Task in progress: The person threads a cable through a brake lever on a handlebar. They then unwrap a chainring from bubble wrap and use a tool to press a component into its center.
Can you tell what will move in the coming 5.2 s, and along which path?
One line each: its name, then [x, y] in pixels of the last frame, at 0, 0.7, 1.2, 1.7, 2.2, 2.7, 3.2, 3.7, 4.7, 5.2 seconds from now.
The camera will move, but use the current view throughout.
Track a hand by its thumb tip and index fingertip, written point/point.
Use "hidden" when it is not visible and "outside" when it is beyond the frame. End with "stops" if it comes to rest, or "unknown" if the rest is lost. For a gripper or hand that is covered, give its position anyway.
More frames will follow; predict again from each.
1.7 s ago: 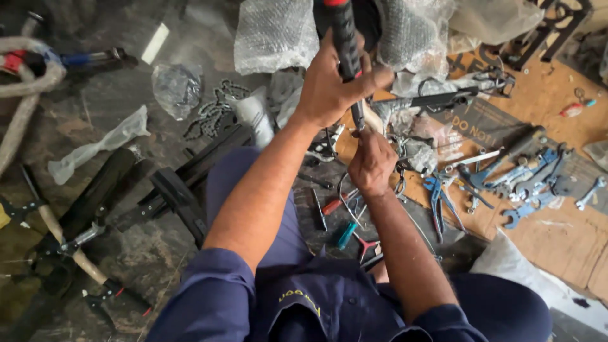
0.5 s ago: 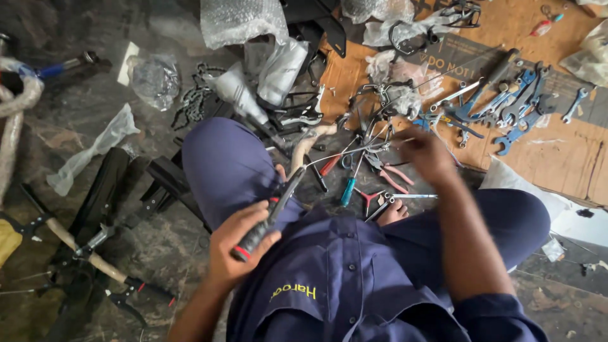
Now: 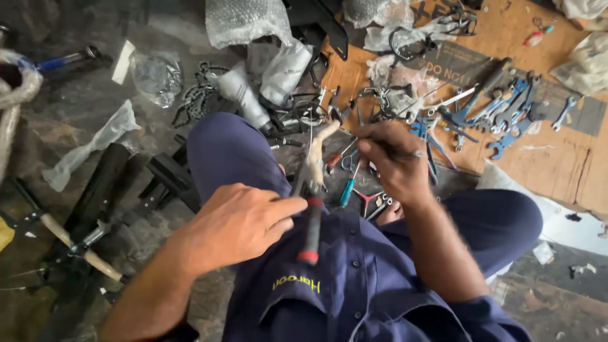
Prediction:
handlebar with black-red grips and brake levers: [314, 160] [304, 173] stops
black brake cable housing: [404, 155] [429, 139] [427, 145] [392, 139] [439, 167] [400, 127] [397, 129] [386, 138] [368, 153] [409, 136]
thin steel brake wire: [312, 133] [288, 105] [325, 126] [314, 146] [287, 117] [289, 120] [288, 123] [294, 127] [326, 150] [354, 137]
left hand: [283, 230]/[294, 211] [284, 131]/[284, 88] [303, 148]/[305, 114] [315, 156]/[316, 139] [283, 126]/[293, 114] [275, 128]/[287, 116] [280, 126]/[287, 118] [284, 133]/[292, 124] [321, 153]/[322, 146] [319, 149]/[323, 124]
right hand: [363, 149]/[360, 141] [386, 140]/[384, 135] [409, 146]/[407, 138] [384, 146]/[383, 138] [475, 168]/[473, 136] [410, 131]/[403, 121] [404, 133]/[398, 124] [385, 142]/[386, 132] [365, 156]/[365, 151] [411, 144]/[405, 135]

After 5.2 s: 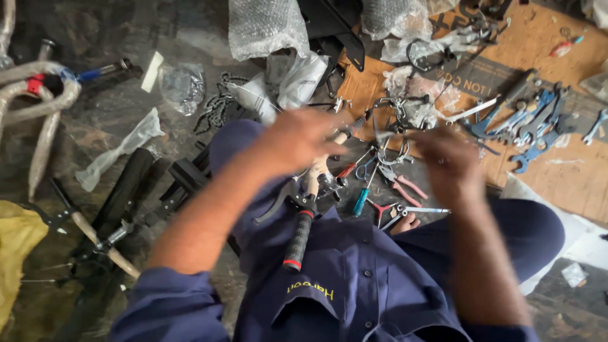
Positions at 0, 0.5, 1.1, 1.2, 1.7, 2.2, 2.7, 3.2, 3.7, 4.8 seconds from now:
handlebar with black-red grips and brake levers: [317, 171] [317, 171] [317, 171] [317, 171] [317, 171] [317, 171] [317, 171] [317, 171] [317, 171] [327, 179]
black brake cable housing: [423, 136] [454, 131] [414, 146] [447, 138] [415, 144] [412, 141] [428, 136] [394, 138] [378, 137] [335, 164]
thin steel brake wire: [366, 135] [384, 124] [383, 142] [385, 131] [382, 142] [379, 139] [380, 134] [368, 136] [355, 141] hidden
left hand: [330, 146]/[335, 122] [347, 141]/[352, 119] [367, 144]/[363, 138] [357, 136]/[352, 131] [362, 146]/[358, 140] [364, 140]/[359, 136] [363, 135]/[357, 131] [349, 137]/[345, 139] [349, 148]/[339, 148] [342, 130]/[333, 131]
right hand: [424, 145]/[418, 135] [456, 136]/[453, 129] [427, 151]/[417, 142] [442, 144]/[435, 137] [417, 150]/[410, 139] [412, 146]/[411, 140] [422, 136]/[420, 134] [393, 138]/[390, 134] [378, 140]/[374, 134] [317, 184]/[310, 180]

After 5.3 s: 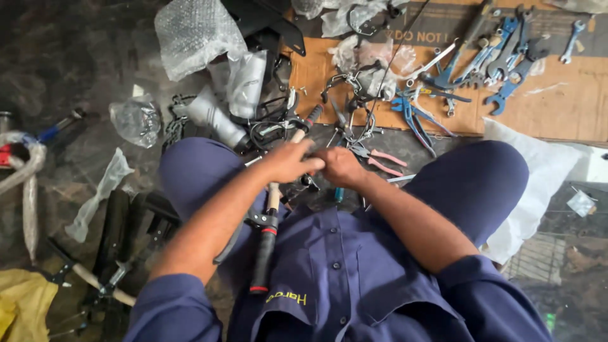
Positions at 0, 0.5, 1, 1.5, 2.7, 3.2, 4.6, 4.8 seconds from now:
handlebar with black-red grips and brake levers: [281, 176] [274, 171] [261, 186] [269, 185] [280, 182] [279, 171] stops
black brake cable housing: [321, 160] [385, 103] [349, 114] [309, 140] [320, 120] [304, 121] [313, 115] [313, 130]
left hand: [319, 162]/[311, 144] [271, 113]/[277, 123] [292, 138]/[293, 148] [295, 129]/[300, 139] [289, 125]/[293, 145] [289, 113]/[290, 120] [288, 125]/[291, 130] [289, 125]/[285, 127]
right hand: [316, 168]/[311, 160] [479, 102]/[474, 98] [415, 115]/[411, 105] [325, 157]/[327, 152] [302, 134]/[318, 92] [307, 123]/[302, 117] [316, 127]/[313, 111] [323, 137]/[315, 113]

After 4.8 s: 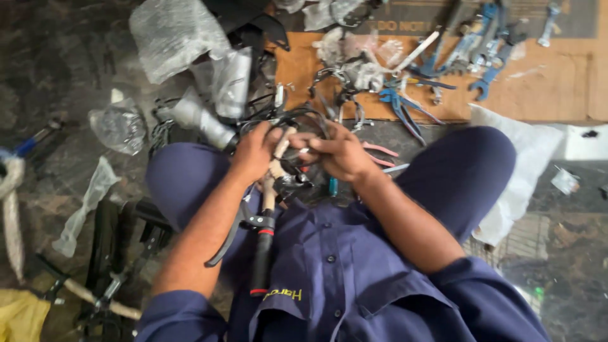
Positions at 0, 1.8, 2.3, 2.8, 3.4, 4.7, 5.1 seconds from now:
handlebar with black-red grips and brake levers: [273, 173] [30, 323] [123, 309] [112, 300] stops
black brake cable housing: [302, 133] [83, 274] [160, 287] [160, 293] stops
bubble-wrapped bicycle part: [178, 35] [178, 35] [178, 35] [178, 35] [178, 35] [168, 37] [219, 153]
black metal tube: hidden hidden hidden hidden [186, 194] [376, 157] [286, 149]
left hand: [278, 129]/[274, 132] [81, 292]/[39, 296] [161, 297]/[127, 306] [177, 238]/[159, 231] [203, 204]/[198, 200] outside [105, 121]/[121, 108]

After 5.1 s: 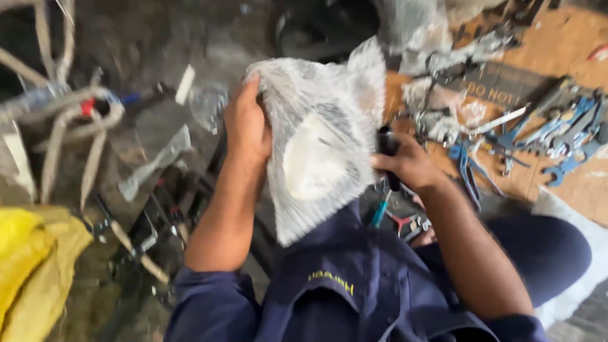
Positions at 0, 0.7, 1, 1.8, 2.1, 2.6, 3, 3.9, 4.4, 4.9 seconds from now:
bubble-wrapped bicycle part: [316, 138] [303, 147] [302, 144] [298, 152] [301, 149] [303, 147] [303, 143] [320, 128] [307, 138] [311, 137]
black metal tube: [389, 157] [402, 135] [387, 222] [363, 203] [373, 216] [374, 240] [364, 223] [368, 222] [375, 190] [390, 190]
small orange strip: hidden hidden hidden hidden hidden [361, 172] hidden hidden [325, 169] [329, 171]
left hand: [256, 76]/[269, 69] [332, 220]/[328, 152] [342, 214]/[328, 153] [332, 206]/[336, 169] [330, 177]/[348, 178] [333, 188]/[333, 187] [316, 178]/[322, 172] [340, 195]/[304, 167] [333, 195]/[311, 175] [323, 197]/[314, 194]
right hand: [371, 161]/[376, 150] [379, 134]/[396, 124] [359, 205]/[362, 186] [348, 201]/[346, 189] [351, 193]/[358, 194] [359, 218]/[362, 209] [358, 212]/[361, 197] [354, 200]/[356, 183] [355, 188]/[365, 159] [364, 180]/[367, 164]

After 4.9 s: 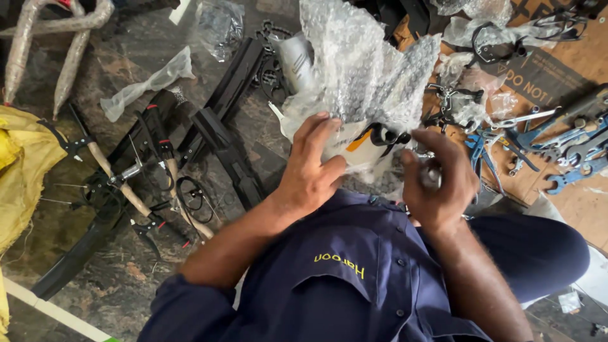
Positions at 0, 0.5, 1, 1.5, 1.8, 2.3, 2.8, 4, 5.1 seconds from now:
bubble-wrapped bicycle part: [356, 100] [357, 101] [362, 100] [357, 96] [356, 98] [359, 107] [360, 115] [360, 116] [372, 128]
black metal tube: [429, 176] [404, 169] [403, 158] [400, 161] [397, 164] [423, 184] [428, 170] [373, 181] [395, 172]
small orange strip: [358, 142] [364, 132] [372, 133] [371, 136] [372, 146] [372, 166] [375, 156] [352, 167] [366, 163]
left hand: [344, 168]/[338, 163] [338, 161]/[338, 158] [339, 173]/[340, 161] [338, 171]/[340, 163] [336, 171]/[339, 163] [337, 163]/[338, 160] [329, 168]/[338, 160] [331, 171]/[345, 162] [354, 147]/[350, 113]
right hand: [400, 159]/[411, 143] [361, 163]/[361, 158] [361, 166]/[367, 166] [359, 166]/[361, 166] [359, 167]/[360, 162] [387, 162]/[397, 157] [389, 162]/[396, 147] [355, 180]/[361, 167] [373, 179]/[380, 171]

